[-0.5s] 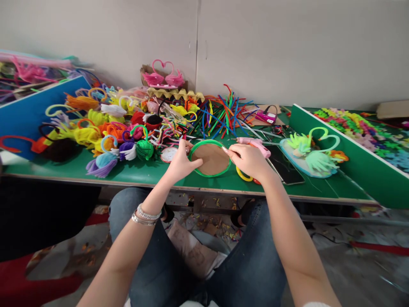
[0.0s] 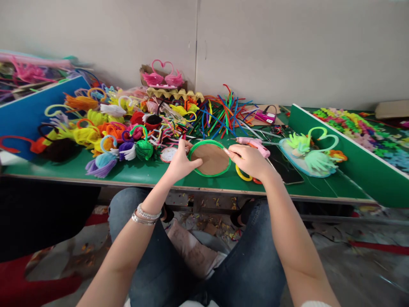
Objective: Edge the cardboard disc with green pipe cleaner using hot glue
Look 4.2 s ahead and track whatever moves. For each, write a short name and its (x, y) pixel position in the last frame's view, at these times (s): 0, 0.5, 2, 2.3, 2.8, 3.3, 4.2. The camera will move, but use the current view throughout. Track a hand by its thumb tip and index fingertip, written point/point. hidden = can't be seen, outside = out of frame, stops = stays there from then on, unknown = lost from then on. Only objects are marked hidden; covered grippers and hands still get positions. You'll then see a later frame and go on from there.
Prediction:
cardboard disc with green pipe cleaner rim: (210, 159) (210, 159) (207, 172) stops
left hand: (200, 160)/(191, 148) (200, 160)/(190, 148) (202, 157)/(198, 153) stops
right hand: (227, 151)/(235, 161) (227, 152)/(231, 156) (221, 159)/(216, 161) stops

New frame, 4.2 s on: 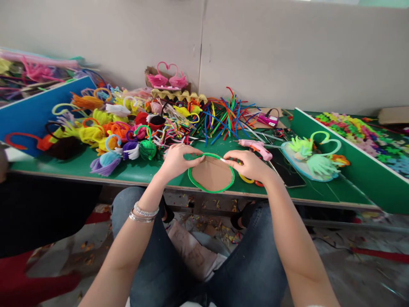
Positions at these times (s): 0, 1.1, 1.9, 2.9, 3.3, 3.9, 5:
cardboard disc with green pipe cleaner rim: (212, 173) (218, 172) (218, 173) (217, 166) (218, 166) (218, 168) (212, 173)
left hand: (204, 158)/(203, 156) (202, 159)/(207, 145) (201, 158)/(205, 146) (203, 163)/(206, 143) (203, 163)/(206, 143) (203, 161)/(206, 145) (202, 165)/(201, 152)
right hand: (226, 161)/(221, 162) (232, 157)/(229, 159) (232, 159)/(230, 161) (234, 154)/(229, 154) (233, 155)/(231, 157) (232, 155)/(231, 159) (245, 156)/(259, 148)

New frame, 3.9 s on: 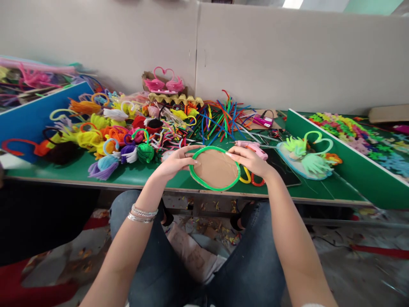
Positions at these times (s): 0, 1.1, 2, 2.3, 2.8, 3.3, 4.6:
cardboard disc with green pipe cleaner rim: (215, 169) (209, 174) (209, 152) stops
pink hot glue gun: (254, 148) (250, 147) (267, 131) (247, 134) (242, 134) stops
left hand: (200, 162)/(203, 147) (199, 167)/(198, 153) (194, 154)/(190, 140) (196, 154)/(190, 140) stops
right hand: (227, 156)/(227, 160) (241, 157)/(255, 148) (256, 139)/(265, 141) (237, 147)/(250, 139) (237, 146)/(249, 137) (237, 146)/(247, 136) (241, 143)/(250, 135)

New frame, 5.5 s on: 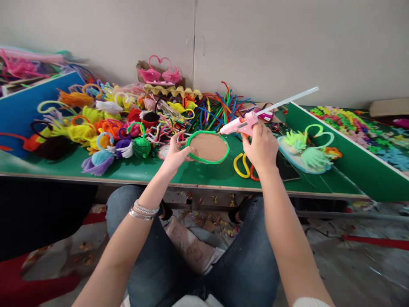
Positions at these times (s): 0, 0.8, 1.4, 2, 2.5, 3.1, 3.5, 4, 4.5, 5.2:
cardboard disc with green pipe cleaner rim: (208, 147) (210, 145) (212, 151) (212, 151) (212, 151) (212, 152) (213, 153) (213, 152) (212, 152) (215, 155)
pink hot glue gun: (243, 125) (242, 143) stops
left hand: (195, 148)/(185, 132) (196, 148)/(191, 134) (199, 155)/(198, 138) (198, 155)/(198, 138) (199, 155)/(199, 139) (199, 156)/(199, 139) (200, 155)/(199, 139) (199, 155)/(198, 139) (198, 156)/(199, 140) (202, 155)/(200, 141)
right hand: (244, 135)/(249, 126) (235, 147)/(244, 143) (229, 142)/(223, 139) (228, 144)/(223, 141) (227, 144)/(224, 142) (227, 145)/(225, 142) (231, 145)/(225, 143) (229, 146)/(224, 142) (229, 148)/(224, 144) (231, 143)/(225, 143)

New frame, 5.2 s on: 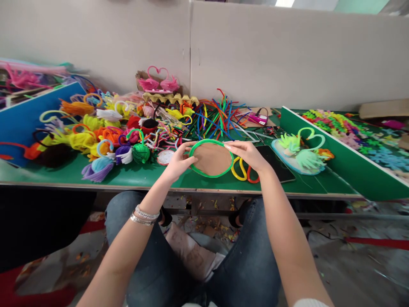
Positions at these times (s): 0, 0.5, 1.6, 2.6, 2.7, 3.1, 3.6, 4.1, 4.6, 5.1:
cardboard disc with green pipe cleaner rim: (212, 159) (210, 158) (214, 169) (210, 159) stops
left hand: (199, 159)/(197, 145) (199, 161)/(198, 146) (200, 166)/(206, 151) (196, 159)/(197, 145) (196, 159)/(197, 145) (197, 159)/(197, 145) (198, 159)/(197, 144) (198, 160)/(199, 146) (197, 159)/(198, 144) (188, 144)/(188, 138)
right hand: (226, 148)/(221, 147) (230, 143)/(222, 140) (237, 136)/(238, 146) (225, 151)/(218, 146) (224, 151)/(218, 147) (224, 152)/(218, 146) (231, 147)/(223, 147) (226, 150)/(219, 148) (225, 151)/(219, 148) (222, 148)/(218, 149)

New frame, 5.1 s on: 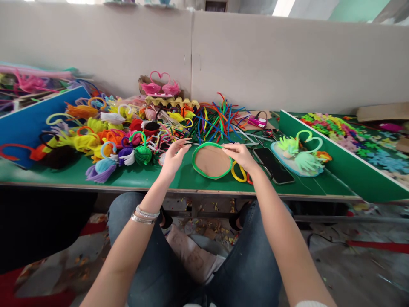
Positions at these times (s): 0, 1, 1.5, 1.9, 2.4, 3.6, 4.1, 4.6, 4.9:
cardboard disc with green pipe cleaner rim: (212, 160) (208, 177) (207, 176) (210, 178) (210, 179) (211, 175) (212, 174) (212, 175) (211, 172)
left hand: (189, 146)/(189, 141) (201, 163)/(203, 162) (201, 162)/(202, 161) (201, 162)/(203, 161) (203, 163)/(203, 162) (200, 161)/(202, 160) (200, 161)/(202, 161) (200, 162)/(203, 161) (198, 158)/(199, 159)
right hand: (222, 151)/(218, 151) (213, 163)/(208, 161) (213, 161)/(208, 160) (214, 162)/(210, 161) (213, 163)/(209, 162) (216, 160)/(211, 158) (218, 159)/(212, 158) (215, 161)/(211, 160) (225, 144)/(216, 147)

